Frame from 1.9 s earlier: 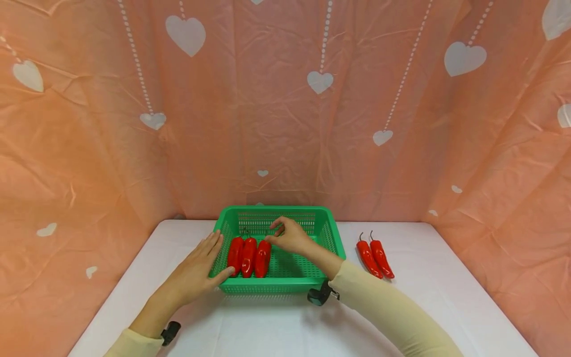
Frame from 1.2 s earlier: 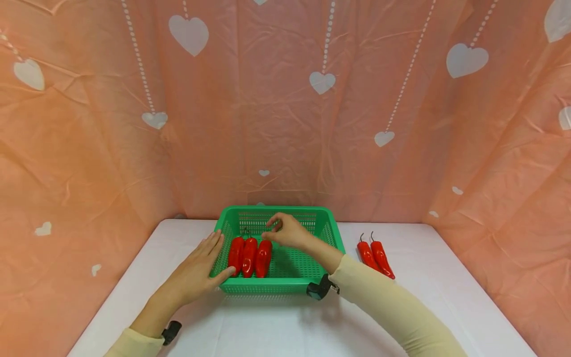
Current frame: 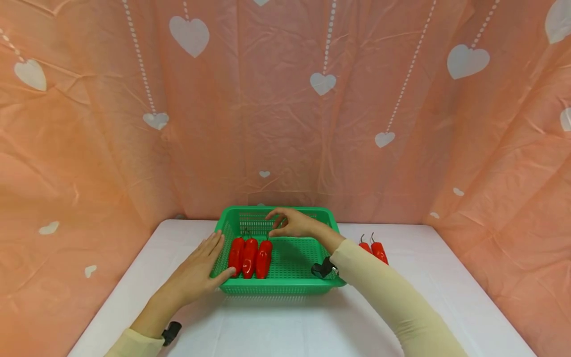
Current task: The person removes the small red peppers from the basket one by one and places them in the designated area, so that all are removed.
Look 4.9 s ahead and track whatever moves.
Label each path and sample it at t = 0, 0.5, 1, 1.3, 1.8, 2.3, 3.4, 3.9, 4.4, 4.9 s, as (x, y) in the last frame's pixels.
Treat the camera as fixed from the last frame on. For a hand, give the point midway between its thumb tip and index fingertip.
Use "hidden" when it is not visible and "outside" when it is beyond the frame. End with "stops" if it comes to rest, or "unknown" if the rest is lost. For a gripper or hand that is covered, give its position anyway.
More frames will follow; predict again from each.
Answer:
red pepper: (263, 259) (263, 259) (263, 259) (263, 259) (263, 259) (263, 260) (264, 258) (266, 255) (270, 246) (272, 236)
right hand: (264, 228) (262, 236) (262, 244) (262, 246) (262, 249) (260, 251) (260, 249) (261, 245) (262, 234) (267, 223)

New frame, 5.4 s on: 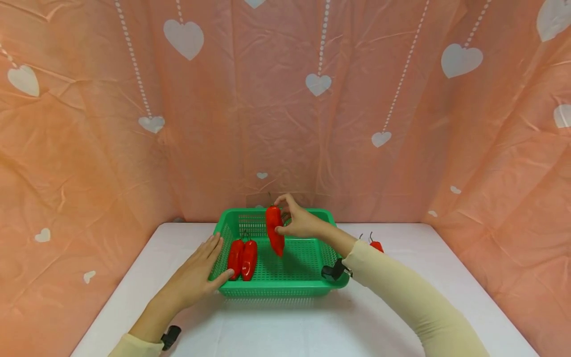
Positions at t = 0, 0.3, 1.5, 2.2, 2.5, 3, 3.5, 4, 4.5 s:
red pepper: (275, 230) (283, 221) (335, 213) (367, 223) (376, 230) (387, 244) (394, 255) stops
right hand: (272, 218) (280, 210) (334, 200) (366, 212) (374, 219) (384, 234) (391, 244) stops

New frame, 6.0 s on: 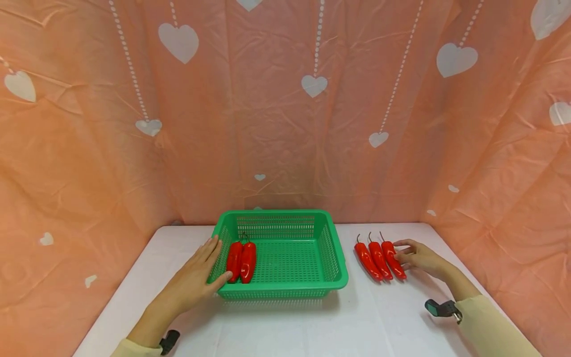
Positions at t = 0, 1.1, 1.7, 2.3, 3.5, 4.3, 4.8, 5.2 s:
right hand: (392, 253) (372, 234) (346, 229) (324, 226) (281, 219) (266, 224) (257, 228) (252, 232)

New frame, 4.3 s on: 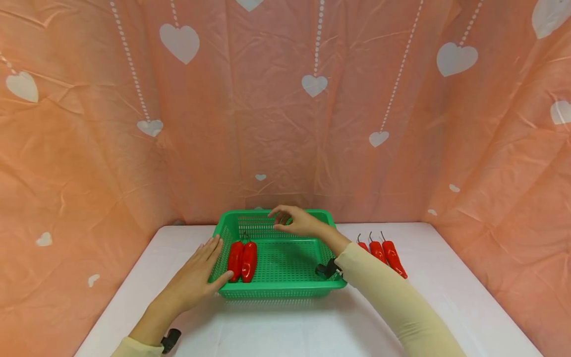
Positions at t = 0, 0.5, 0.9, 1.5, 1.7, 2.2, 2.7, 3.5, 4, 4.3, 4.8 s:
right hand: (267, 224) (257, 228) (252, 231) (249, 242) (249, 244) (246, 250) (246, 253) (245, 255) (244, 251) (242, 249) (241, 240)

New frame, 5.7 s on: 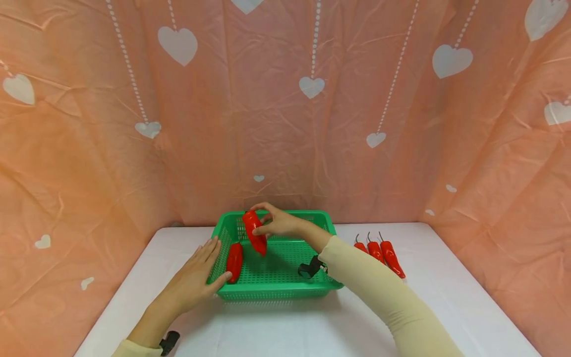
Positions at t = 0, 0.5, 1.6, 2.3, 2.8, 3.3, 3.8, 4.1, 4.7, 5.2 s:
red pepper: (255, 232) (268, 224) (317, 225) (348, 230) (372, 238) (390, 245) (401, 252) (403, 255) (402, 257) (403, 260)
right hand: (248, 221) (261, 213) (313, 212) (344, 217) (369, 226) (390, 236) (400, 241) (403, 244) (403, 248) (403, 251)

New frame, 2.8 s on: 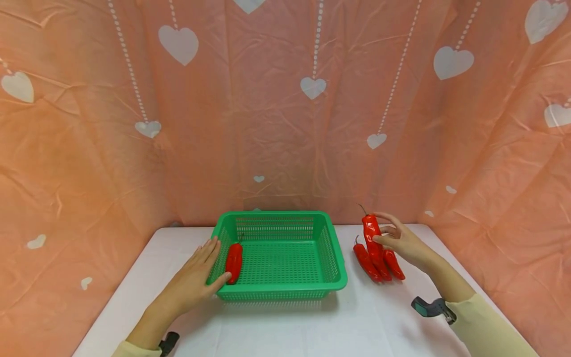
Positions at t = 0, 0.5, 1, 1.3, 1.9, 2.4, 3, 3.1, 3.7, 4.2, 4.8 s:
red pepper: (373, 239) (391, 246) (401, 253) (403, 255) (402, 258) (403, 261) stops
right hand: (369, 227) (390, 237) (400, 242) (403, 245) (403, 249) (403, 251) (402, 253) (402, 253) (409, 243) (392, 234) (370, 222)

